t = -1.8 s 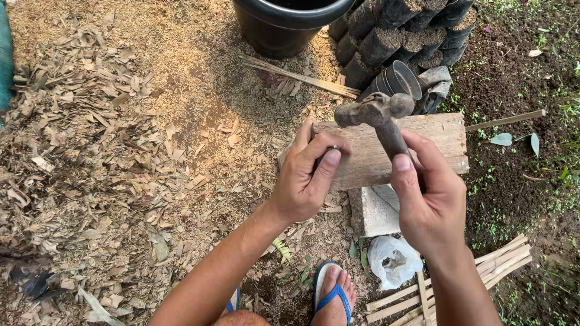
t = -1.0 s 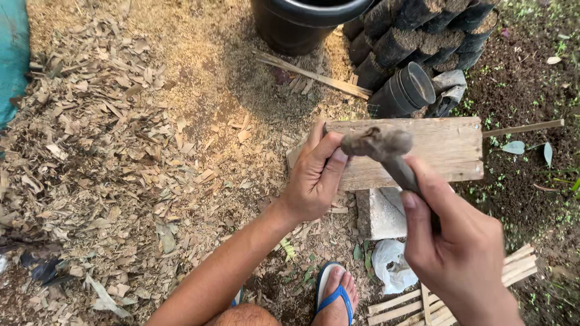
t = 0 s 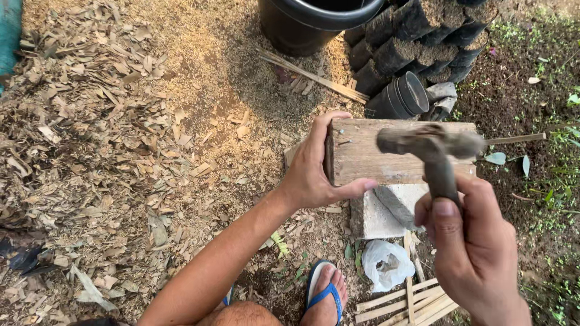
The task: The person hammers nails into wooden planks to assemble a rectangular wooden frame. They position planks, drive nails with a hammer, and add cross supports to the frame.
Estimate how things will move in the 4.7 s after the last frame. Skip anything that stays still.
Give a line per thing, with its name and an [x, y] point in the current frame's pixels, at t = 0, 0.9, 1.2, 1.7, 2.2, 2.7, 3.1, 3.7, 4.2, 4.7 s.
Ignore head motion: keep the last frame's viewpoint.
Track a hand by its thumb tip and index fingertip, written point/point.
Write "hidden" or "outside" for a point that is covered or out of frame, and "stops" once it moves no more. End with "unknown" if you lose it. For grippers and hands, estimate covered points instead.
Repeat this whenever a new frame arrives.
ball-peen hammer: [439, 168] [536, 128] [533, 129] [487, 153] [474, 121] [525, 126] [557, 139] [545, 173] [535, 165] [548, 165]
rectangular wooden plank frame: [397, 152] [410, 119] [401, 119] [412, 121] [428, 124] [427, 117] [436, 90] [428, 61] [481, 76] [436, 74]
small metal nail: [344, 142] [344, 142] [344, 142] [344, 142] [344, 142] [374, 111] [391, 78] [413, 73] [477, 116] [461, 127]
left hand: [376, 187]/[347, 113] [385, 152]/[363, 98] [376, 151]/[351, 98] [388, 155]/[362, 102] [403, 156]/[375, 101] [398, 169]/[384, 97] [423, 133]/[411, 68] [456, 118]/[405, 64] [490, 147]/[477, 126] [477, 142]/[476, 130]
right hand: [441, 202]/[438, 180] [456, 156]/[452, 131] [501, 159]/[505, 143] [488, 176]/[494, 151] [474, 158]/[479, 130] [527, 153]/[533, 118] [552, 161]/[553, 129] [537, 196]/[541, 171] [541, 194]/[517, 174] [559, 194]/[531, 171]

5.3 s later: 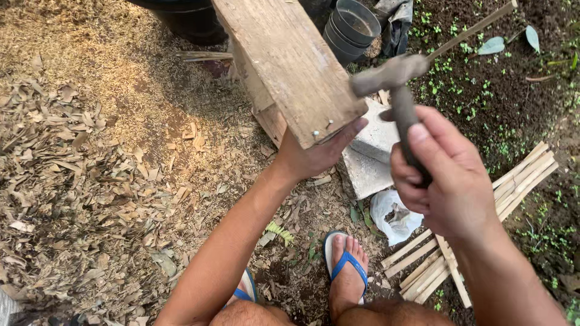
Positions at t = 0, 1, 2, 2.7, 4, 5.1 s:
ball-peen hammer: [403, 104] [475, 106] [384, 151] [445, 165] [320, 216] [320, 216]
rectangular wooden plank frame: [283, 72] [289, 80] [285, 84] [294, 96] [297, 84] [304, 93]
left hand: [364, 124]/[366, 110] [358, 138]/[354, 110] [355, 149]/[355, 120] [356, 161]/[353, 130] [330, 167]/[338, 135] [346, 164]/[337, 121]
right hand: [413, 137]/[389, 122] [438, 175]/[450, 133] [393, 193]/[402, 150] [408, 207]/[403, 163] [386, 219]/[389, 217] [403, 223]/[405, 218]

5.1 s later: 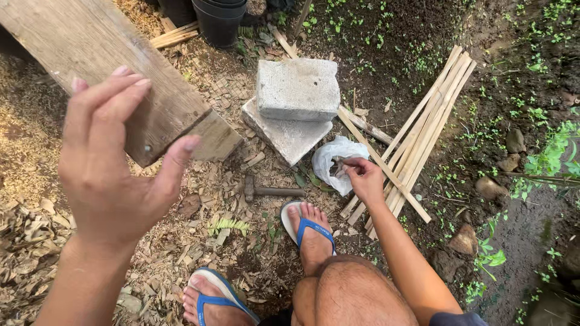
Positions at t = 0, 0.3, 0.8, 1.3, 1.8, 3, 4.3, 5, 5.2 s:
ball-peen hammer: [268, 190] [268, 190] [268, 190] [268, 190] [261, 192] [316, 102] [284, 116] [289, 117] [321, 135]
small metal nail: [343, 163] [339, 164] [251, 117] [175, 119] [186, 116] [193, 143] [189, 146] [195, 150] [197, 144]
left hand: [192, 134]/[144, 93] [188, 125]/[152, 94] [196, 143]/[164, 107] [189, 126]/[178, 120] [182, 123]/[177, 126] [182, 150]/[179, 153] [180, 154]/[175, 157] [201, 171]/[181, 159] [194, 165]/[178, 156]
right hand: [344, 167]/[344, 161] [341, 169]/[341, 162] [258, 121]/[257, 90] [195, 124]/[142, 70] [272, 208]/[272, 189] [274, 156]/[238, 100] [288, 162]/[259, 114] [291, 174]/[272, 132] [302, 180]/[289, 130]

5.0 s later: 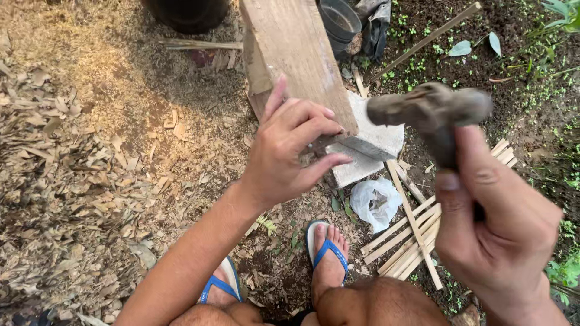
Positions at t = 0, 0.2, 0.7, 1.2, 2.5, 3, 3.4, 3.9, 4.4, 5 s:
ball-peen hammer: [440, 134] [478, 151] [405, 145] [385, 147] [447, 140] outside [498, 139] outside [444, 108] [390, 67]
small metal nail: [343, 134] [346, 130] [342, 131] [337, 133] [333, 139] stops
left hand: [346, 150]/[338, 136] [340, 145]/[336, 133] [340, 145]/[337, 136] [334, 146]/[333, 139] [309, 55]/[274, 41] [310, 57]/[277, 45] [309, 61]/[281, 49] [309, 59]/[281, 47] [313, 57]/[278, 39] [313, 58]/[283, 41]
right hand: [449, 173]/[460, 136] [477, 176]/[495, 136] [423, 174]/[426, 146] [412, 174]/[405, 142] [461, 182]/[466, 131] [501, 200]/[523, 149] [490, 191]/[506, 145] [435, 182]/[446, 132] [470, 140]/[449, 101] [434, 80]/[403, 65]

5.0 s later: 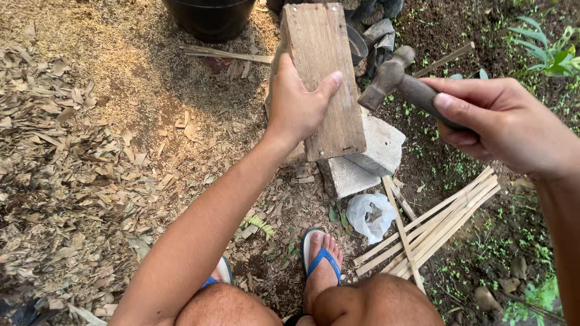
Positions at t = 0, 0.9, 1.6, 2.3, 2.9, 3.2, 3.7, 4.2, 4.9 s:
ball-peen hammer: [410, 88] [536, 180] [540, 137] [521, 158] [517, 163] [515, 165] [427, 163] [433, 201] [412, 211]
rectangular wooden plank frame: [319, 83] [322, 88] [320, 89] [321, 89] [321, 92] [321, 93] [321, 95] [320, 100] [316, 79]
left hand: [337, 75]/[311, 58] [337, 77]/[313, 65] [335, 77]/[313, 65] [338, 77]/[310, 59] [340, 76]/[313, 62] [339, 75]/[310, 58] [342, 83]/[313, 63] [334, 187]/[324, 154] [337, 143]/[329, 106]
right hand: [441, 103]/[415, 88] [484, 203]/[492, 171] [489, 202]/[487, 197] [456, 199]/[467, 164] [454, 206]/[475, 174] [399, 191]/[403, 159] [428, 192]/[439, 159] [426, 219]/[424, 206] [407, 228]/[413, 211]

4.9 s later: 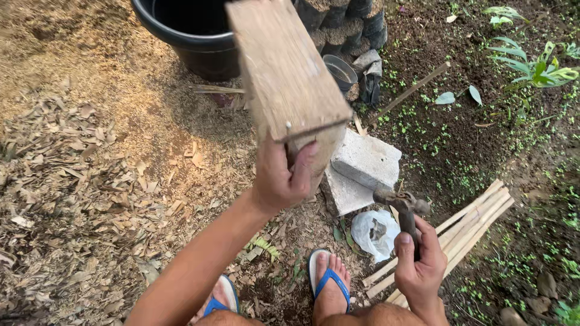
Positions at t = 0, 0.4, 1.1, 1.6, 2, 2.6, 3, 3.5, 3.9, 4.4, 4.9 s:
ball-peen hammer: [406, 216] [381, 201] [309, 162] [297, 166] [298, 167] [300, 168] [341, 191] [341, 197] [339, 208] [324, 198] [331, 173]
rectangular wooden plank frame: [290, 91] [255, 209] [237, 208] [234, 207] [233, 208] [231, 213] [234, 208] [237, 210] [243, 166] [239, 159] [259, 104]
left hand: [315, 145]/[306, 113] [308, 137]/[307, 124] [287, 187]/[269, 170] [288, 191]/[266, 168] [285, 190]/[267, 171] [286, 196]/[268, 173] [292, 165]/[281, 163] [304, 162]/[286, 164] [278, 139]/[267, 142] [252, 129]/[252, 124] [234, 127]/[237, 128]
right hand: [403, 233]/[408, 216] [380, 219]/[384, 198] [320, 179]/[316, 157] [315, 182]/[307, 159] [323, 179]/[309, 155] [320, 187]/[311, 164] [345, 208]/[349, 186] [343, 213]/[346, 193] [339, 222]/[344, 202] [328, 211]/[328, 200] [339, 186]/[328, 183]

